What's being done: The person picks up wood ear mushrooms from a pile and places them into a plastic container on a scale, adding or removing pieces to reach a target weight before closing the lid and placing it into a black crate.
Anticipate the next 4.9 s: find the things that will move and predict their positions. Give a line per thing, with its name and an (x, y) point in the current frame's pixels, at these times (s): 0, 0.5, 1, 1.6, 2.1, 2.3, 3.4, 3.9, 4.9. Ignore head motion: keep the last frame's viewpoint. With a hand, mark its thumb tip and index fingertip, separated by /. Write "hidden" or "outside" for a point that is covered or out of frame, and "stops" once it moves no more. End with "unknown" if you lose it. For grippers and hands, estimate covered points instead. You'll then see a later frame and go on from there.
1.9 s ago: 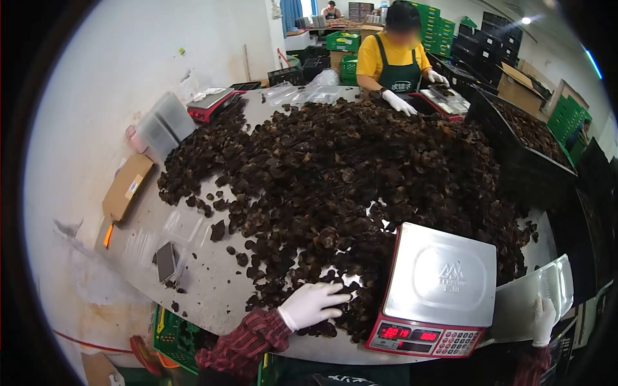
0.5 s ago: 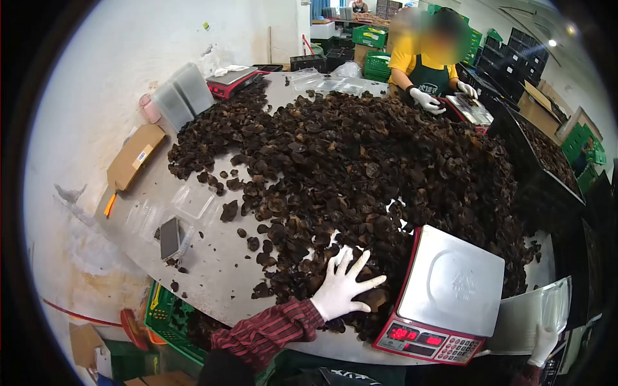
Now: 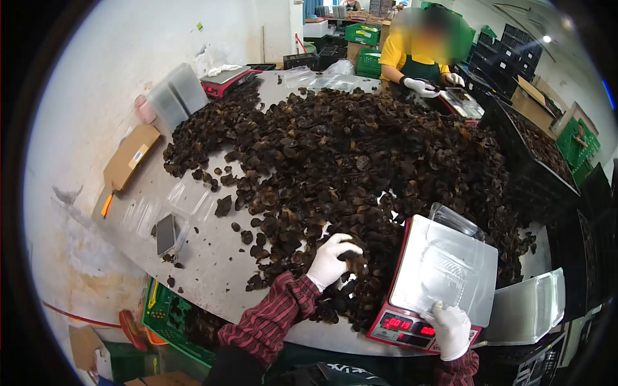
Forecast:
handful of wood ear mushrooms: (351, 259) (438, 276) (436, 285) stops
left hand: (357, 265)/(362, 253) (427, 297)/(448, 286) (441, 288)/(457, 260) (370, 247)/(380, 234) (418, 266)/(439, 253) (429, 282)/(459, 272) (431, 308)/(446, 284) (392, 233)/(414, 233) (337, 281)/(343, 268)
right hand: (427, 319)/(439, 306) (420, 313)/(433, 311) (474, 296)/(476, 297) (473, 302)/(473, 302) (475, 297)/(472, 297) (476, 299)/(476, 297) (444, 228)/(450, 229) (433, 252)/(438, 243) (488, 322)/(480, 330)

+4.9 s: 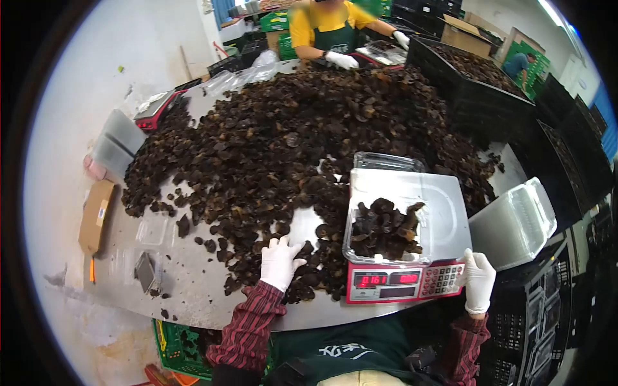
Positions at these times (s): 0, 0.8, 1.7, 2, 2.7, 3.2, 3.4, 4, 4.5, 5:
clear plastic clamshell container: (387, 212) (387, 212) (399, 211) (387, 230) (550, 272) (545, 343) (530, 345) (562, 347) hidden hidden
handful of wood ear mushrooms: (385, 231) (385, 231) (385, 231) (389, 227) (537, 269) (541, 344) (527, 346) hidden hidden hidden
left hand: (298, 258)/(299, 244) (396, 248)/(401, 225) (357, 172)/(357, 153) (350, 258)/(345, 225) (370, 276)/(374, 258) (371, 282)/(374, 272) (370, 282)/(373, 275) (365, 326)/(372, 321) (358, 323)/(364, 317) (351, 327)/(361, 319)
right hand: (468, 252)/(462, 263) (446, 262)/(444, 267) (467, 247)/(449, 256) (426, 256)/(419, 264) (550, 302)/(543, 303) (541, 357)/(527, 368) (531, 358)/(519, 376) (541, 246)/(549, 252) (522, 230)/(526, 238) (419, 264)/(425, 260)

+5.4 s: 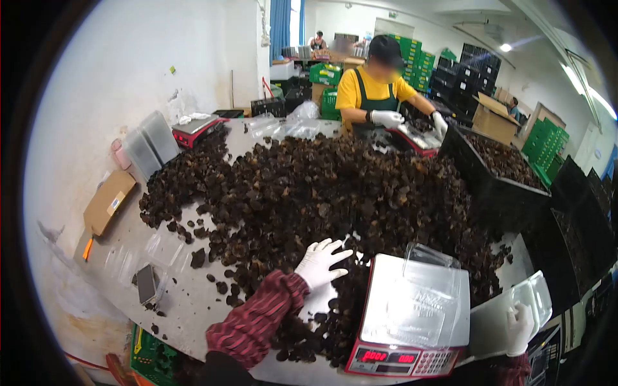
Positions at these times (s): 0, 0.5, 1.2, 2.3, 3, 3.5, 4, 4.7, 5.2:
left hand: (344, 276)/(348, 256) (318, 327)/(334, 310) (293, 240)/(300, 228) (297, 270)/(303, 260) (313, 303)/(308, 280) (318, 315)/(322, 297) (304, 314)/(311, 302) (310, 307)/(316, 291) (314, 317)/(322, 306)
right hand: (509, 313)/(514, 309) (519, 310)/(520, 320) (524, 306)/(518, 319) (527, 302)/(520, 317) (527, 303)/(521, 317) (526, 303)/(521, 317) (528, 303)/(523, 317) (530, 304)/(525, 317) (461, 328)/(467, 325)

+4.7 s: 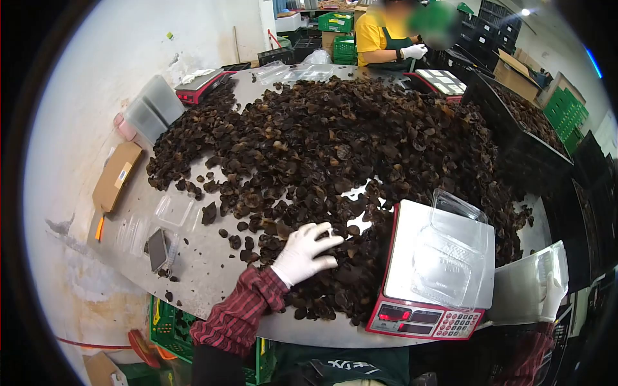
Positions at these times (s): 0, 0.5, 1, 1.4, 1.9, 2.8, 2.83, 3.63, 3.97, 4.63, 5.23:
clear plastic clamshell container: (451, 249) (458, 254) (449, 253) (434, 252) (433, 251) (424, 250) stops
handful of wood ear mushrooms: hidden hidden hidden hidden (327, 275) (430, 265) stops
left hand: (330, 259)/(337, 240) (334, 270)/(342, 258) (264, 275)/(266, 259) (259, 296)/(254, 264) (332, 272)/(341, 264) (340, 244)/(348, 229) (332, 246)/(341, 231) (248, 288)/(251, 276) (353, 283)/(359, 275) (341, 318)/(344, 330) (218, 318)/(216, 306)
right hand: (551, 275)/(545, 287) (488, 290)/(493, 287) (471, 284)/(469, 284) (466, 281)/(462, 286) (471, 283)/(467, 289) (467, 278)/(461, 285) (468, 279)/(462, 285) (445, 275)/(448, 276) (419, 273)/(427, 273) (520, 274)/(520, 267) (545, 268)/(538, 282)

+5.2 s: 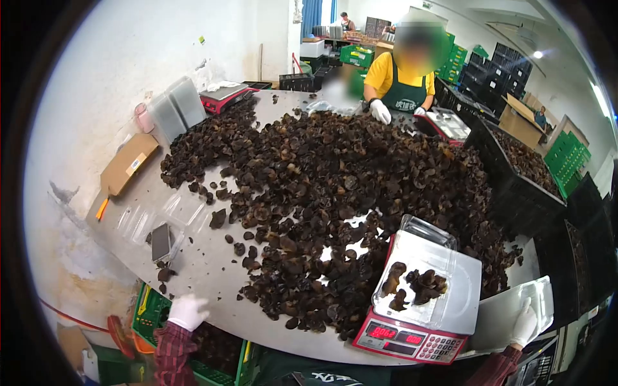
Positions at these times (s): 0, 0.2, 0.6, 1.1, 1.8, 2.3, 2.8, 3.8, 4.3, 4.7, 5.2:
handful of wood ear mushrooms: hidden hidden (311, 265) (329, 276) (405, 295) (403, 293) hidden hidden hidden hidden hidden
left hand: (212, 316)/(212, 305) (267, 293)/(273, 271) (307, 265)/(318, 259) (340, 281)/(348, 274) (411, 297)/(432, 282) (328, 251)/(334, 244) (422, 307)/(437, 297) (381, 284)/(409, 270) (346, 264)/(356, 255) (391, 298)/(399, 291) (399, 244)/(402, 224)
right hand: (529, 299)/(522, 313) (529, 299)/(521, 312) (528, 300)/(521, 311) (480, 308)/(482, 303) (445, 299)/(448, 287) (452, 306)/(453, 302) (445, 302)/(450, 291) (452, 310)/(455, 304) (494, 298)/(496, 292) (438, 303)/(442, 292) (440, 311)/(434, 322)

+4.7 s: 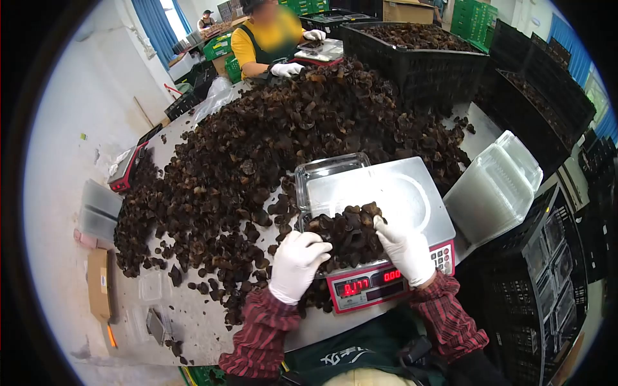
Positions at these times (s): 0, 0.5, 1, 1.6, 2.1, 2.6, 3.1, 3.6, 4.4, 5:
clear plastic clamshell container: (341, 218) (342, 216) (342, 237) (430, 252) (519, 305) (559, 330) hidden hidden hidden hidden
clear plastic clamshell container: hidden hidden hidden hidden hidden hidden hidden (538, 155) (370, 208) (370, 208)
handful of wood ear mushrooms: (348, 235) (348, 235) (344, 233) (439, 243) (525, 304) (557, 331) hidden hidden hidden hidden
left hand: (325, 258)/(326, 247) (302, 200)/(296, 179) (307, 267)/(299, 251) (335, 283)/(338, 273) unknown
right hand: (383, 232)/(380, 218) (391, 239)/(396, 251) (397, 245)/(387, 257) (479, 254)/(470, 260) unknown

